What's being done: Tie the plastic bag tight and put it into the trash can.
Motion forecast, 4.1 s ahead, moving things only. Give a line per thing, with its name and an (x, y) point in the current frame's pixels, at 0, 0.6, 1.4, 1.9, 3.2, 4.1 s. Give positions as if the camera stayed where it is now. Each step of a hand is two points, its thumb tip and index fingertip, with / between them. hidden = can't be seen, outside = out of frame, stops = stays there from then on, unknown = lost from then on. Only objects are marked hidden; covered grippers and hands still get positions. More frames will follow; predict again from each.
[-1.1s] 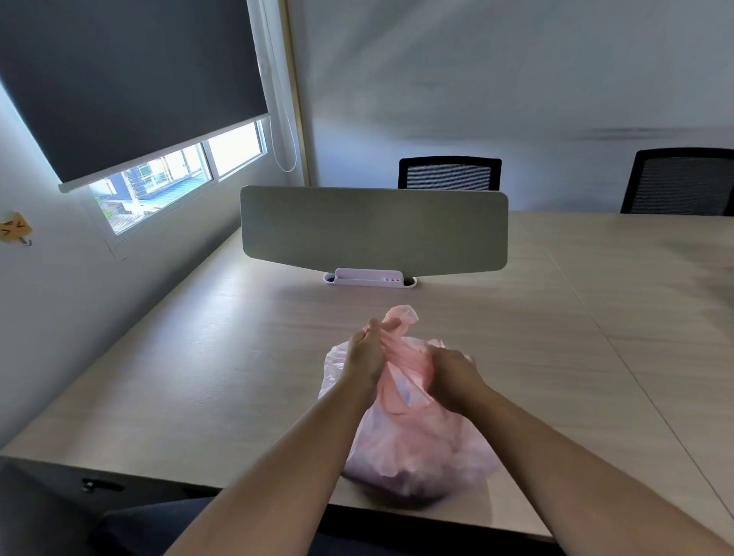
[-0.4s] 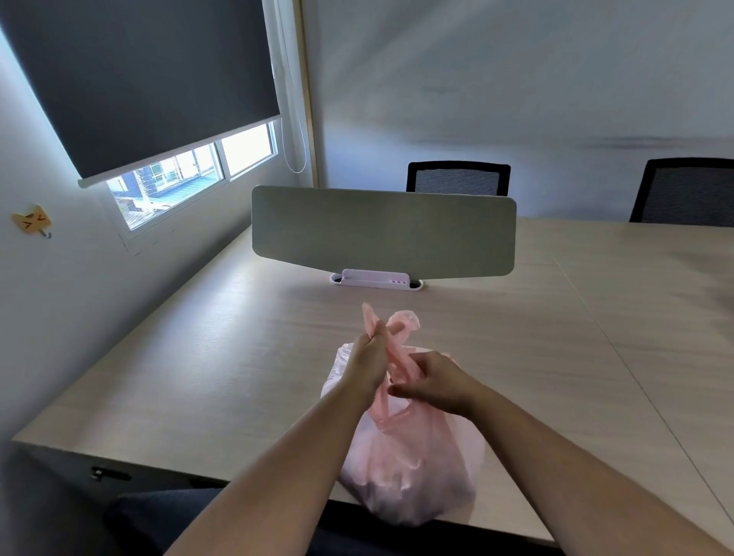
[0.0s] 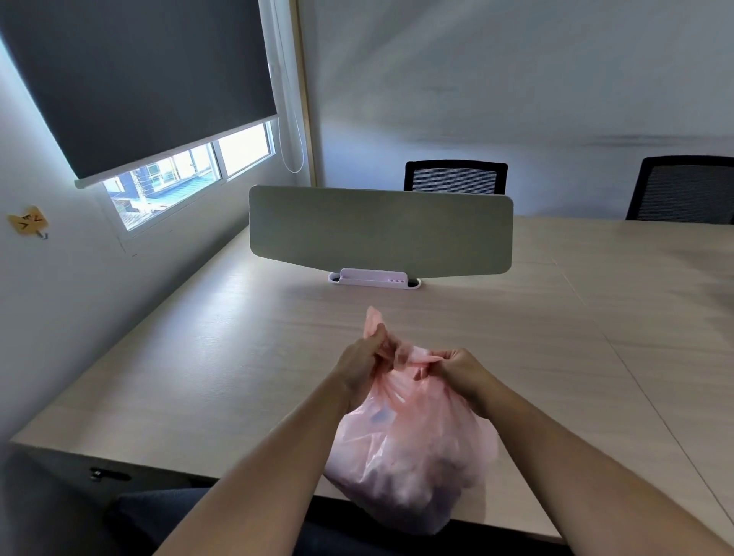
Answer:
pink plastic bag of trash: (413, 447) (413, 454) (412, 452) (411, 433) (407, 406) (292, 342)
left hand: (386, 325)/(403, 355) (379, 383)/(400, 350) (393, 350)/(397, 353) (344, 364)/(346, 380) (433, 359)/(399, 324) (54, 330)/(120, 323)
right hand: (432, 371)/(420, 381) (427, 341)/(418, 348) (438, 331)/(430, 342) (453, 352)/(455, 348) (400, 300)/(394, 305) (458, 205)/(351, 259)

